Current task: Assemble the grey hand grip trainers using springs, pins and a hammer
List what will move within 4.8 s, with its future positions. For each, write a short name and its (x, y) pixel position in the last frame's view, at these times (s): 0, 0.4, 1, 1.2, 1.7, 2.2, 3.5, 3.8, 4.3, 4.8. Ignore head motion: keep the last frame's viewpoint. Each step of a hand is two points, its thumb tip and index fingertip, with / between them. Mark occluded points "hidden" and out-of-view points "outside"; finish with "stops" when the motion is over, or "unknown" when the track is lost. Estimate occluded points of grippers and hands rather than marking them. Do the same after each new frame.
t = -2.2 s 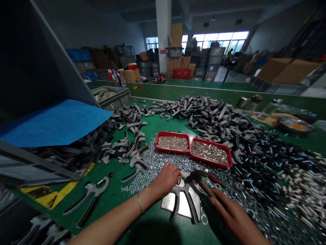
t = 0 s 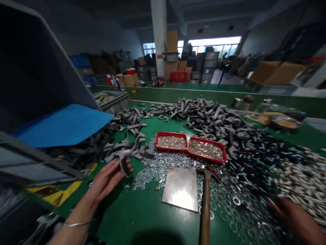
short grey grip handle: (124, 163) (154, 197) (155, 196) (158, 200) (161, 203) (162, 197) (151, 172) (170, 173) (177, 178) (177, 182)
silver coil spring: hidden (224, 187) (174, 202) (171, 202) (175, 201) (187, 195) (149, 168) (168, 170) (173, 175) (173, 170)
left hand: (118, 162)/(123, 160) (150, 193)/(156, 191) (165, 194)/(165, 199) (170, 195)/(171, 200) (171, 196)/(171, 201) (166, 205)/(168, 189) (156, 168)/(158, 173) (175, 169)/(176, 171) (178, 176)/(179, 170) (180, 171)/(181, 174)

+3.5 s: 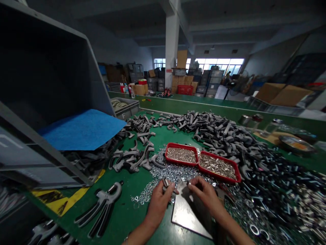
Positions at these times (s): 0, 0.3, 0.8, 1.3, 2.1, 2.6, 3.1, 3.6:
short grey grip handle: (168, 186) (187, 190) (195, 197) (195, 201) (206, 212) (199, 211) (194, 208) (187, 208)
silver coil spring: (166, 182) (186, 187) (191, 192) (190, 187) (197, 192) (194, 195) (194, 197) (185, 197)
adjusting screw with black knob: hidden hidden hidden (269, 210) (227, 225) (212, 219) (203, 213) (196, 216)
left hand: (174, 183)/(174, 189) (193, 187)/(193, 189) (198, 195)/(196, 188) (199, 189)/(198, 192) (205, 194)/(207, 201) (202, 199)/(203, 205) (198, 203)/(197, 206) (191, 202)/(191, 208)
right hand: (189, 185)/(191, 187) (199, 192)/(197, 198) (202, 213)/(197, 198) (267, 213)/(261, 207) (232, 233)/(228, 228) (214, 228)/(214, 223) (207, 209)/(202, 224) (194, 228)/(198, 224)

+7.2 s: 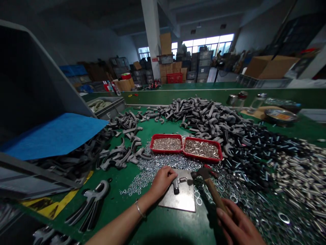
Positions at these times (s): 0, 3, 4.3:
short grey grip handle: (175, 184) (183, 202) (182, 236)
long grey hooked grip handle: hidden (158, 177) (176, 215)
silver coil spring: (183, 180) (192, 188) (189, 209)
left hand: (176, 173)/(175, 177) (158, 183)/(159, 167) (180, 230)/(175, 212)

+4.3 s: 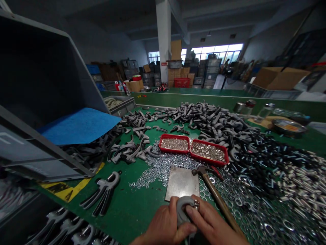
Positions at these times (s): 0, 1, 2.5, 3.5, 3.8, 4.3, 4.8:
claw hammer with wooden handle: (213, 191) (213, 191) (213, 191) (213, 191) (213, 191) (212, 183) (200, 192)
short grey grip handle: (189, 228) (174, 186) (180, 201) (190, 198) stops
long grey hooked grip handle: (182, 210) (185, 193) (188, 192) (187, 182) (187, 181) (188, 180) (189, 185)
silver coil spring: (196, 204) (190, 183) hidden (191, 187) (191, 186) (191, 185) (185, 182)
left hand: (188, 220)/(183, 205) (200, 148)/(201, 151) (182, 180)/(182, 184) (186, 197)/(189, 186) (185, 196)/(189, 186) (185, 195)/(190, 185) (184, 196)/(180, 174)
right hand: (188, 208)/(185, 210) (204, 150)/(201, 149) unknown

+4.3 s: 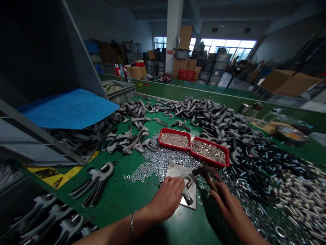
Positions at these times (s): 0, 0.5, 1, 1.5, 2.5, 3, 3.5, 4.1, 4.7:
claw hammer with wooden handle: (212, 185) (199, 193) (217, 211) stops
short grey grip handle: (186, 195) (185, 197) (179, 196) (173, 184) (170, 196) (171, 191) (172, 187) (172, 187) (172, 194)
long grey hooked grip handle: (186, 179) (188, 184) (189, 190) (182, 191) (183, 196) (183, 187) (183, 186) (183, 186) (184, 194)
silver coil spring: (188, 184) (183, 180) (178, 176) (179, 175) (177, 173) stops
red-handled tool: (215, 173) (215, 173) (215, 174) (212, 169) (181, 166) (197, 161) (198, 163) stops
left hand: (183, 194)/(188, 184) (181, 195)/(179, 172) (175, 180)/(175, 170) (176, 185)/(177, 176) (173, 193)/(172, 179) (175, 186)/(174, 175) unknown
right hand: (212, 193)/(211, 190) (202, 202)/(201, 206) (220, 177)/(223, 180) (210, 173)/(211, 174) (178, 168)/(179, 170) (193, 165)/(198, 169) (182, 142)/(183, 143) (185, 139)/(185, 142) (180, 180)/(179, 182)

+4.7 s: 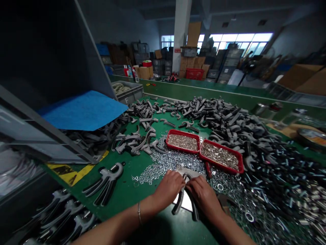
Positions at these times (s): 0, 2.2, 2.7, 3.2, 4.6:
claw hammer with wooden handle: (225, 206) (229, 219) (216, 205) (202, 192) (215, 194)
short grey grip handle: (180, 199) (184, 203) (181, 195) (181, 195) (182, 192)
long grey hooked grip handle: (193, 201) (197, 197) (194, 196) (194, 196) (194, 192)
left hand: (185, 185)/(183, 186) (186, 184)/(184, 186) (181, 149)/(180, 150) (177, 141)/(175, 138) (187, 171)/(186, 173)
right hand: (188, 186)/(187, 187) outside/(228, 227) unknown

